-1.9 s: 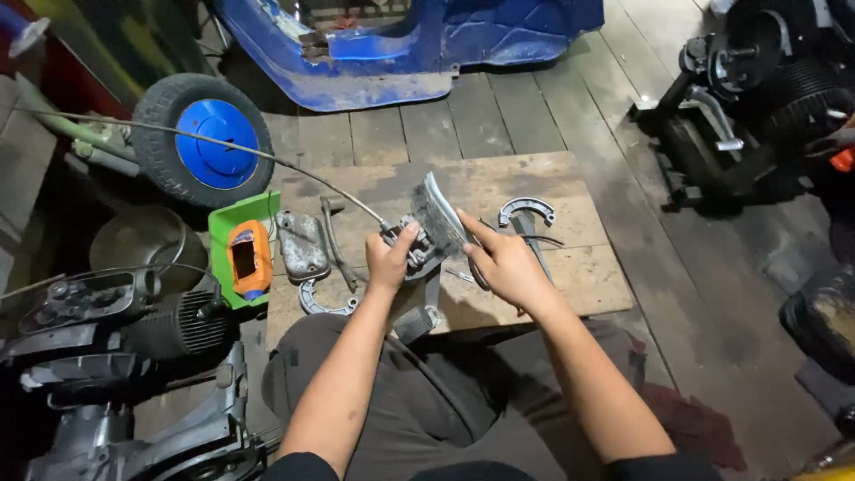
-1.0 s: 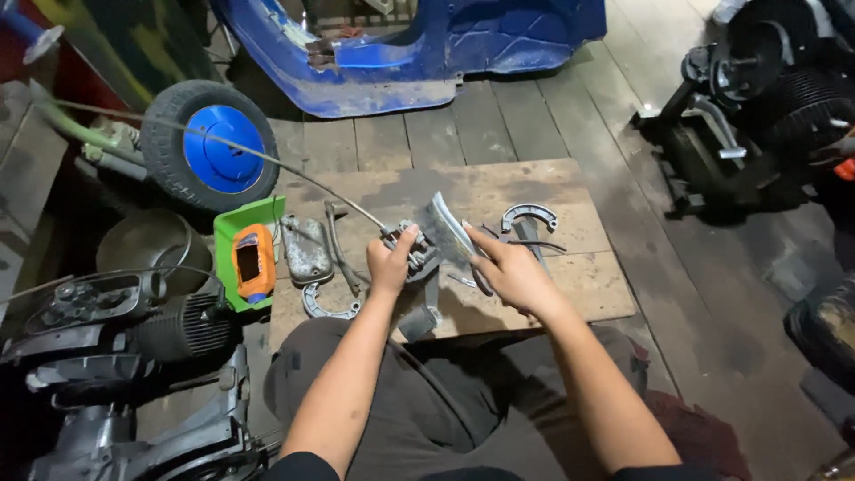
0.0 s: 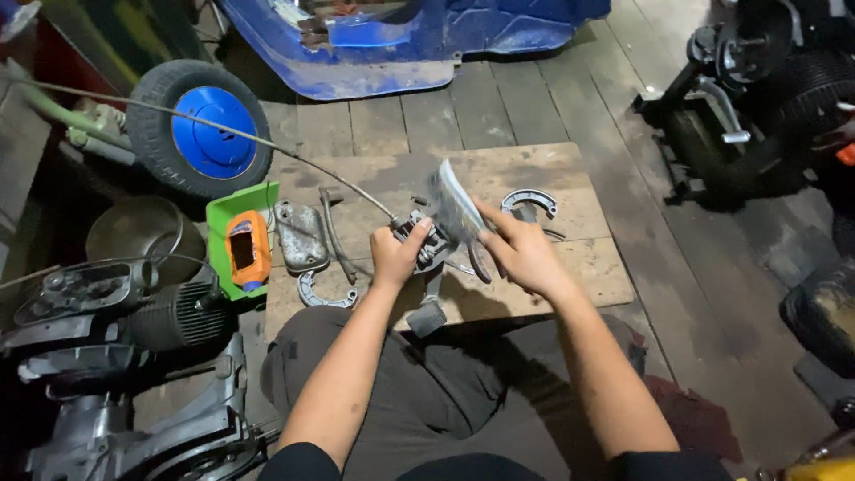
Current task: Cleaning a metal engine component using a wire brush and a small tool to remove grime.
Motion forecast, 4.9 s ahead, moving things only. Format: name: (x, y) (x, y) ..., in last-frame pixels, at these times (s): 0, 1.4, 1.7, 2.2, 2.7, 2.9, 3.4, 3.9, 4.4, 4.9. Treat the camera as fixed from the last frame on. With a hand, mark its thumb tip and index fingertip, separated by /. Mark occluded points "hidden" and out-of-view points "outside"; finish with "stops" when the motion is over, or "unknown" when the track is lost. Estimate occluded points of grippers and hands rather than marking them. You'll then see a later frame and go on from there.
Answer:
wire brush with red handle: (461, 210) (459, 208) (463, 226) (466, 229) (460, 230) (456, 210) (457, 215) (453, 215) (449, 222) (456, 223)
left hand: (426, 225)/(418, 244) (431, 227)/(423, 248) (418, 218)/(412, 244) (416, 221)/(411, 245) (415, 219)/(412, 242) (433, 228)/(425, 250) (431, 224)/(423, 248) (419, 221)/(414, 245) (409, 217)/(404, 241) (421, 222)/(412, 243)
right hand: (482, 239)/(471, 206) (474, 238)/(469, 196) (490, 251)/(478, 219) (496, 255)/(478, 221) (489, 259)/(473, 224) (476, 240)/(465, 203) (481, 250)/(469, 211) (475, 251)/(464, 212) (474, 258)/(460, 221) (481, 257)/(470, 222)

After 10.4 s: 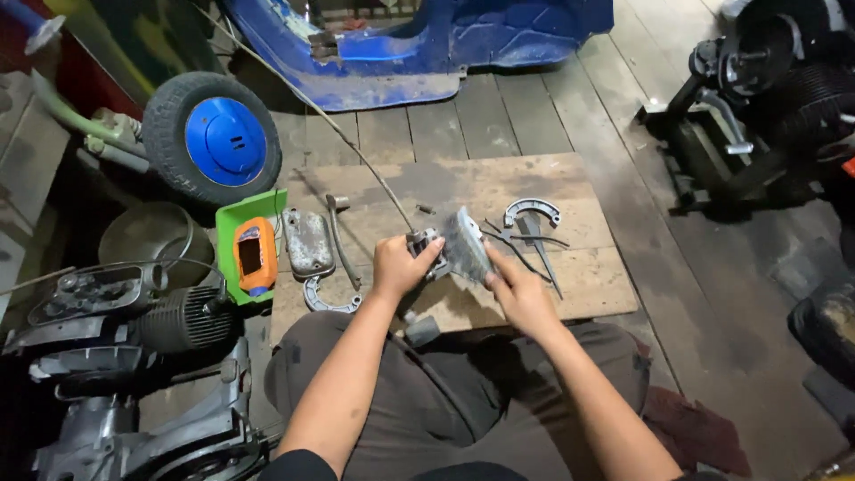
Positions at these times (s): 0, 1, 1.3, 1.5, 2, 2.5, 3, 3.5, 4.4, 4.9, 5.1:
wire brush with red handle: (470, 250) (489, 252) (468, 247) (462, 260) (462, 252) (461, 241) stops
metal brake pedal assembly with cable: (432, 258) (432, 250) (440, 256) (441, 255) (449, 258) (459, 276) (453, 260) (458, 257) (472, 257) stops
left hand: (439, 243)/(420, 256) (436, 228)/(417, 248) (444, 236)/(425, 253) (440, 235)/(423, 252) (430, 234)/(444, 213) (454, 242)/(445, 248) (418, 220)/(423, 250) (430, 226)/(430, 249) (463, 236)/(452, 218) (456, 234)/(452, 226) (456, 235)/(454, 234)
right hand: (487, 277)/(482, 248) (501, 270)/(501, 245) (478, 262)/(476, 241) (475, 244)/(473, 239) (465, 228)/(467, 242) (447, 264)/(439, 293) (548, 257)/(507, 257) (518, 231)/(499, 244) (495, 240)/(496, 257) (488, 239)/(487, 253) (491, 235)/(491, 248)

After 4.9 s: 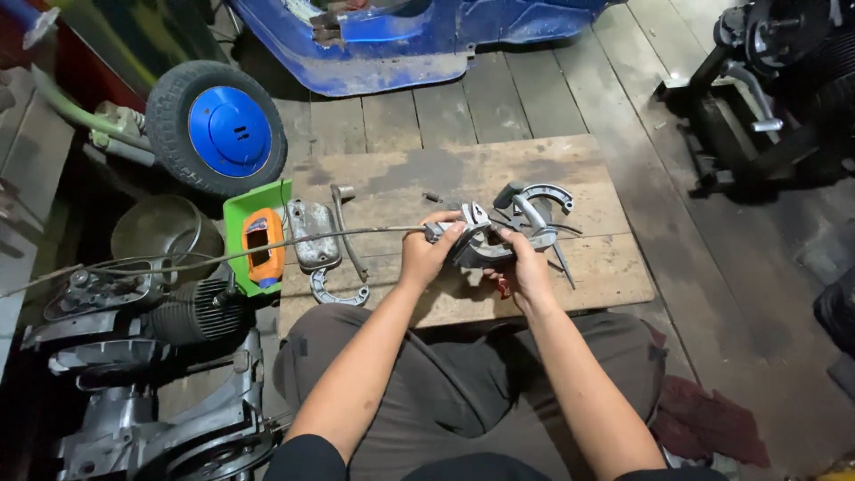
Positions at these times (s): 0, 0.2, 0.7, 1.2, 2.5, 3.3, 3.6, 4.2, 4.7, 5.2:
wire brush with red handle: (492, 267) (492, 267) (477, 244) (493, 238) (464, 211) (495, 201) (514, 200) (488, 220) (527, 210) (471, 233)
metal brake pedal assembly with cable: (478, 246) (475, 248) (447, 237) (444, 235) (433, 236) (443, 240) (443, 238) (438, 238) stops
left hand: (463, 224)/(459, 215) (463, 225)/(461, 223) (420, 215)/(424, 230) (415, 209)/(421, 216) (407, 215)/(413, 228) (415, 218)/(424, 228) (413, 217)/(421, 228) stops
right hand: (497, 229)/(496, 242) (500, 224)/(500, 238) (451, 266)/(472, 235) (489, 268)/(507, 243) (478, 229)/(484, 244) (503, 225)/(490, 241) (523, 225)/(506, 241) (502, 240)/(493, 260) (533, 234)/(517, 259) (487, 258)/(485, 281)

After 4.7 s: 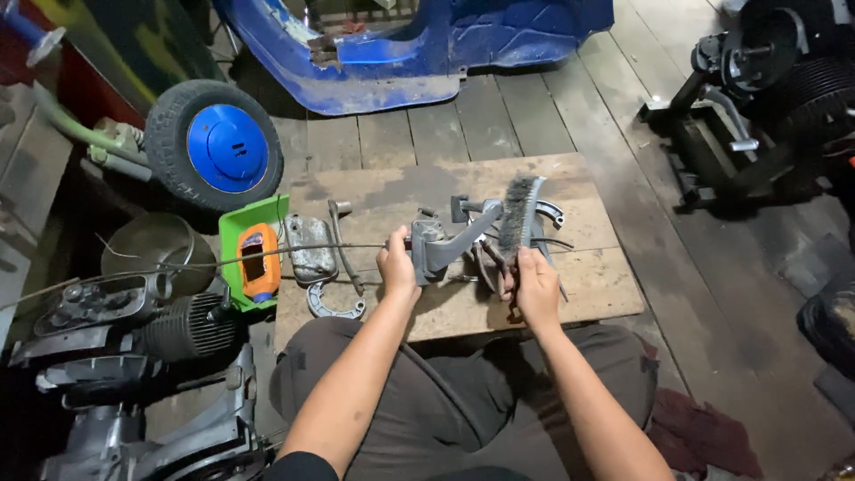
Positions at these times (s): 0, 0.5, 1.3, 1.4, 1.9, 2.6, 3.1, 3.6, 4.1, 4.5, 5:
wire brush with red handle: (520, 224) (466, 247) (507, 229) (505, 231) (482, 245) (486, 241) (509, 230) (466, 248) (500, 238) (479, 244) (462, 248)
right hand: (526, 248)/(510, 272) (482, 272)/(479, 294) (515, 254)/(503, 275) (512, 254)/(499, 278) (497, 266)/(492, 288) (503, 261)/(496, 283) (515, 253)/(498, 275) (485, 266)/(485, 286) (508, 259)/(492, 280) (486, 263)/(478, 288) (477, 276)/(468, 278)

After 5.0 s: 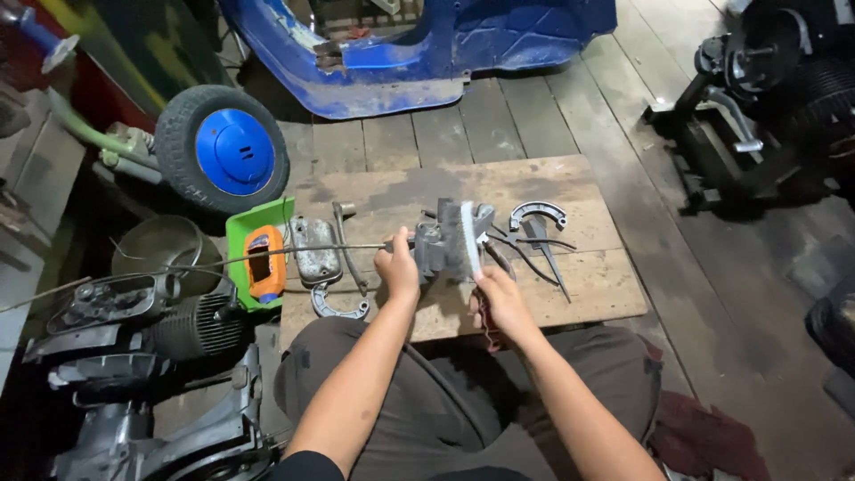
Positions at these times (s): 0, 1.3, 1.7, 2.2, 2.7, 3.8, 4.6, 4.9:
wire brush with red handle: (465, 249) (475, 248) (473, 246) (488, 236) (475, 246) (472, 247) (486, 244) (487, 246)
metal brake pedal assembly with cable: (430, 250) (449, 248) (445, 248) (457, 251) (447, 248) (444, 248) (455, 252) (457, 252)
left hand: (405, 232)/(415, 239) (437, 234)/(434, 237) (434, 234)/(430, 236) (448, 238)/(444, 239) (434, 234)/(429, 238) (431, 233)/(427, 238) (441, 238)/(437, 243) (442, 239)/(438, 245)
right hand: (480, 276)/(471, 278) (473, 268)/(485, 250) (471, 265)/(484, 246) (483, 249)/(497, 237) (468, 267)/(482, 249) (464, 270)/(483, 249) (479, 266)/(497, 244) (476, 270)/(496, 249)

